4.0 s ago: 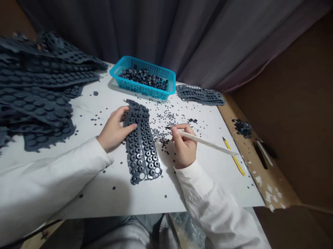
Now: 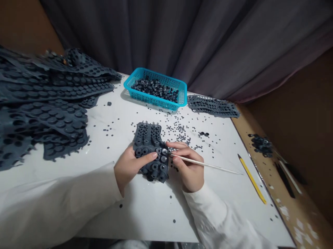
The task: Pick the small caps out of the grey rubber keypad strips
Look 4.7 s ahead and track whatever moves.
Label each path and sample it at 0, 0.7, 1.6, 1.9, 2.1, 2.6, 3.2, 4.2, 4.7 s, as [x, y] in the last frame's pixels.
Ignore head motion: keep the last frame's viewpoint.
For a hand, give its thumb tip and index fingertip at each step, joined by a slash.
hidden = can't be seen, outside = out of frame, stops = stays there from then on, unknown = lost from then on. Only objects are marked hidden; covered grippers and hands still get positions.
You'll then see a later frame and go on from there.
long white pick tool: [204, 165] [202, 172] [200, 169] [201, 173] [202, 178] [202, 184] [203, 181] [202, 173] [202, 171]
right hand: [172, 156]/[172, 156] [167, 161]/[166, 159] [166, 160]/[166, 159] [168, 160]/[167, 159] [167, 162]/[166, 160] [167, 163]/[167, 159] [169, 163]/[166, 160] stops

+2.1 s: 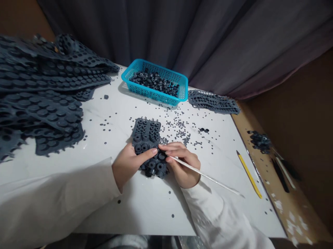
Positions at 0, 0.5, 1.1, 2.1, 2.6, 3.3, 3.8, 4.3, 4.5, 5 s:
long white pick tool: [203, 175] [204, 181] [205, 178] [204, 170] [204, 167] [207, 174] [208, 179] [208, 174] [207, 173] [209, 176]

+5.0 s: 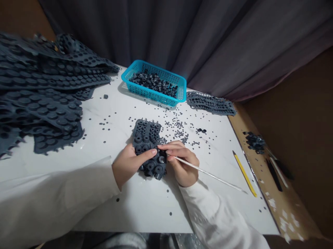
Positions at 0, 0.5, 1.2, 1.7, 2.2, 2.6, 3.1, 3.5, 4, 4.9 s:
grey rubber keypad strip: [149, 147] [149, 147] [149, 147] [149, 147] [149, 147] [151, 148] [152, 149] [153, 150] [154, 150] [154, 152]
long white pick tool: [206, 173] [206, 169] [207, 170] [207, 171] [207, 171] [208, 163] [209, 157] [209, 157] [210, 158] [199, 196]
left hand: [158, 148]/[158, 145] [157, 147]/[155, 140] [157, 148]/[155, 143] [157, 148]/[155, 141] [157, 148]/[155, 142] [159, 152]/[156, 142] [161, 156]/[159, 147] [160, 159]/[156, 148] [143, 154]/[145, 147] [157, 148]/[162, 144]
right hand: [169, 157]/[168, 155] [171, 157]/[169, 155] [169, 157]/[167, 156] [170, 156]/[169, 156] [167, 157]/[166, 156] [181, 144]/[180, 143] [183, 139]/[181, 139] [182, 139]/[182, 138] [182, 140]/[182, 139] [165, 168]/[164, 164]

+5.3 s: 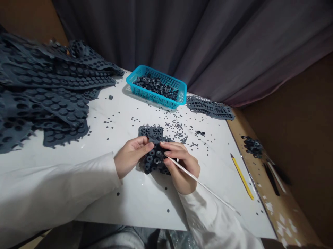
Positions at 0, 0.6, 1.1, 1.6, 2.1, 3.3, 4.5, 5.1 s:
long white pick tool: [200, 183] [199, 181] [197, 181] [194, 180] [196, 179] [197, 185] [200, 175] [200, 183]
left hand: [155, 143]/[152, 147] [157, 145]/[155, 149] [157, 145]/[157, 149] [156, 145]/[155, 150] [157, 145]/[155, 149] [159, 154]/[155, 146] [161, 154]/[156, 152] [161, 154]/[157, 154]

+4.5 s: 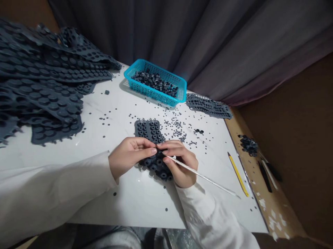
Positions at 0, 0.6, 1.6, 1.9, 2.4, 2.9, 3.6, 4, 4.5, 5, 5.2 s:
long white pick tool: [201, 175] [201, 184] [196, 186] [204, 172] [202, 172] [200, 181] [200, 182] [197, 186] [203, 171] [205, 159] [205, 159]
left hand: [161, 153]/[155, 151] [161, 153]/[156, 153] [161, 152]/[155, 151] [160, 152]/[156, 148] [160, 152]/[155, 147] [161, 152]/[155, 148] [161, 152]/[155, 149] [160, 151]/[155, 149] [160, 151]/[156, 146] [158, 150]/[153, 146] [156, 145]/[152, 143]
right hand: [165, 158]/[164, 156] [163, 162]/[162, 159] [162, 159]/[161, 157] [170, 152]/[170, 151] [164, 156]/[164, 155] [164, 160]/[163, 157] [163, 160]/[162, 157] [161, 159]/[161, 157] [171, 150]/[172, 149] [179, 144]/[178, 145] [179, 144]/[178, 144]

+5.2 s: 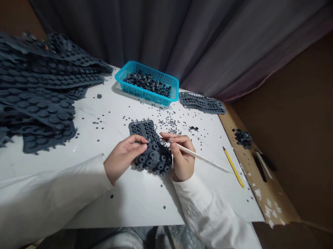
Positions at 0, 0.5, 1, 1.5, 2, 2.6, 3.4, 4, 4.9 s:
grey rubber keypad strip: [151, 147] [151, 147] [150, 144] [148, 144] [147, 146] [143, 147] stops
long white pick tool: [197, 155] [197, 156] [201, 155] [198, 158] [198, 161] [197, 168] [193, 182] [200, 167] [194, 166]
left hand: [150, 145]/[146, 144] [147, 141]/[144, 139] [143, 137]/[144, 136] [150, 150]/[147, 135] [150, 153]/[151, 147] [150, 150]/[149, 147] [151, 150]/[150, 147] [152, 151]/[150, 146] [149, 148]/[150, 145]
right hand: [171, 142]/[171, 143] [172, 143]/[172, 143] [181, 142]/[180, 143] [175, 145]/[175, 146] [169, 149]/[168, 149] [159, 159]/[158, 156] [156, 161]/[153, 159] [164, 154]/[162, 153] [158, 156]/[157, 154]

